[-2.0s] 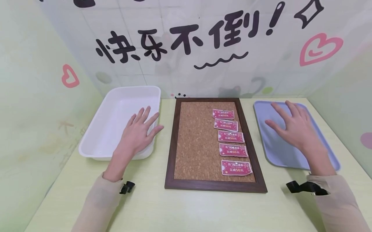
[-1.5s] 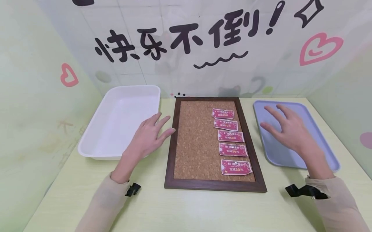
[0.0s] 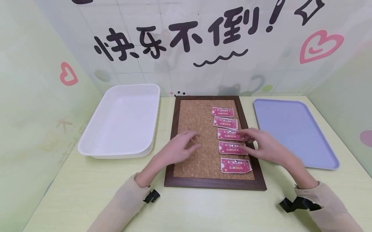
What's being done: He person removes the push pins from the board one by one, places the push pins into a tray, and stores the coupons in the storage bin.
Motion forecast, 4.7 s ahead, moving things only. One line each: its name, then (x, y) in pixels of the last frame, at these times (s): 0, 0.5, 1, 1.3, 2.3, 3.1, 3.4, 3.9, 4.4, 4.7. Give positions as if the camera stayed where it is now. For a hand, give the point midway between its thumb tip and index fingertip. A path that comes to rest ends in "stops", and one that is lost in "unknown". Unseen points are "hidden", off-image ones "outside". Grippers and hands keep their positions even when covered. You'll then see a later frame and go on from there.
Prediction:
left hand: (201, 141) (212, 150) (220, 157) (223, 159) stops
right hand: (240, 142) (238, 157) (239, 163) stops

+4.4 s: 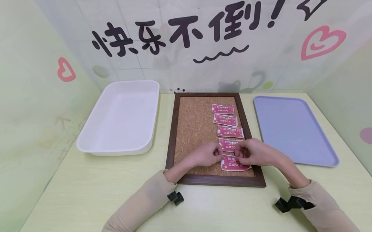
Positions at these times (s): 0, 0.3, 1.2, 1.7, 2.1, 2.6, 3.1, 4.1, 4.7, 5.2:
pink coupon: (235, 163) (235, 163) (228, 154) (218, 142) (206, 131) (192, 122) (172, 116) (135, 113) (132, 123) (133, 124)
silver push pin: (236, 157) (237, 155) (240, 142) (247, 134) (254, 129) (267, 122) (278, 118) (290, 125) (294, 126) (295, 127)
left hand: (224, 159) (224, 159) (218, 151) (207, 139) (196, 131) (181, 123) (160, 118) (124, 116) (121, 124) (120, 125)
right hand: (239, 159) (241, 158) (243, 145) (250, 136) (258, 130) (272, 123) (282, 118) (293, 124) (299, 126) (299, 126)

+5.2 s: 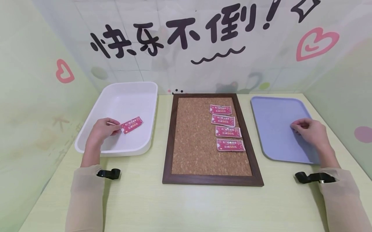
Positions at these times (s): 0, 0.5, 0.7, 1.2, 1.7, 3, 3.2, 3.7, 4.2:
left hand: (119, 126) (117, 122) (120, 119) (132, 114) (148, 114) (195, 134) (199, 136) (211, 141) (217, 141)
right hand: (296, 125) (301, 120) (300, 117) (295, 114) (287, 113) (247, 126) (242, 130) (237, 135) (233, 142)

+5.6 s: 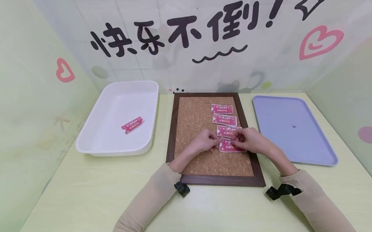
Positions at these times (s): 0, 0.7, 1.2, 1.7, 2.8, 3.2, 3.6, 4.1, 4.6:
pink coupon: (232, 146) (232, 145) (232, 145) (233, 145) (226, 141) (218, 135) (207, 129) (191, 121) (174, 116)
silver push pin: (232, 142) (232, 141) (232, 141) (233, 140) (240, 131) (244, 127) (249, 124) (255, 121) (265, 117)
left hand: (222, 143) (221, 143) (221, 143) (221, 143) (215, 138) (207, 133) (196, 128) (178, 122) (162, 120)
right hand: (234, 143) (235, 143) (235, 143) (236, 143) (244, 133) (248, 128) (252, 125) (257, 122) (268, 117)

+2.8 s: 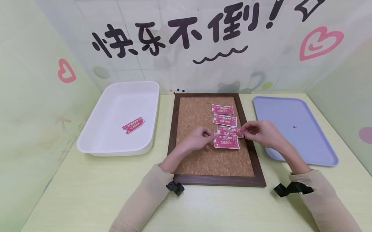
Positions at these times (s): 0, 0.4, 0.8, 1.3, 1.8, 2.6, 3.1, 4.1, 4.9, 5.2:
pink coupon: (226, 141) (219, 136) (208, 129) (192, 121) (175, 117) (156, 113) (141, 113) (134, 122) stops
silver push pin: (240, 131) (245, 127) (249, 124) (255, 121) (266, 117) (286, 115) (293, 119) (299, 126) stops
left hand: (216, 138) (208, 133) (196, 128) (179, 122) (163, 120) (143, 116) (130, 116) (123, 125) stops
right hand: (245, 133) (248, 129) (252, 126) (258, 123) (268, 117) (290, 115) (297, 118) (304, 126) stops

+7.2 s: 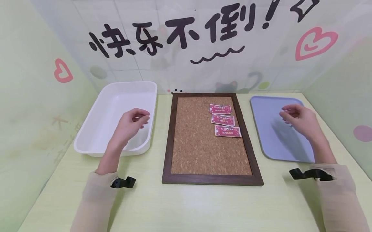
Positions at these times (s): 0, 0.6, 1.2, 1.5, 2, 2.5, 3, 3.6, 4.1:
left hand: (148, 116) (166, 118) (190, 116) (198, 116) (208, 119) (214, 121) (217, 126) (218, 128) (219, 128)
right hand: (284, 111) (270, 112) (247, 117) (239, 121) (231, 125) (230, 127) stops

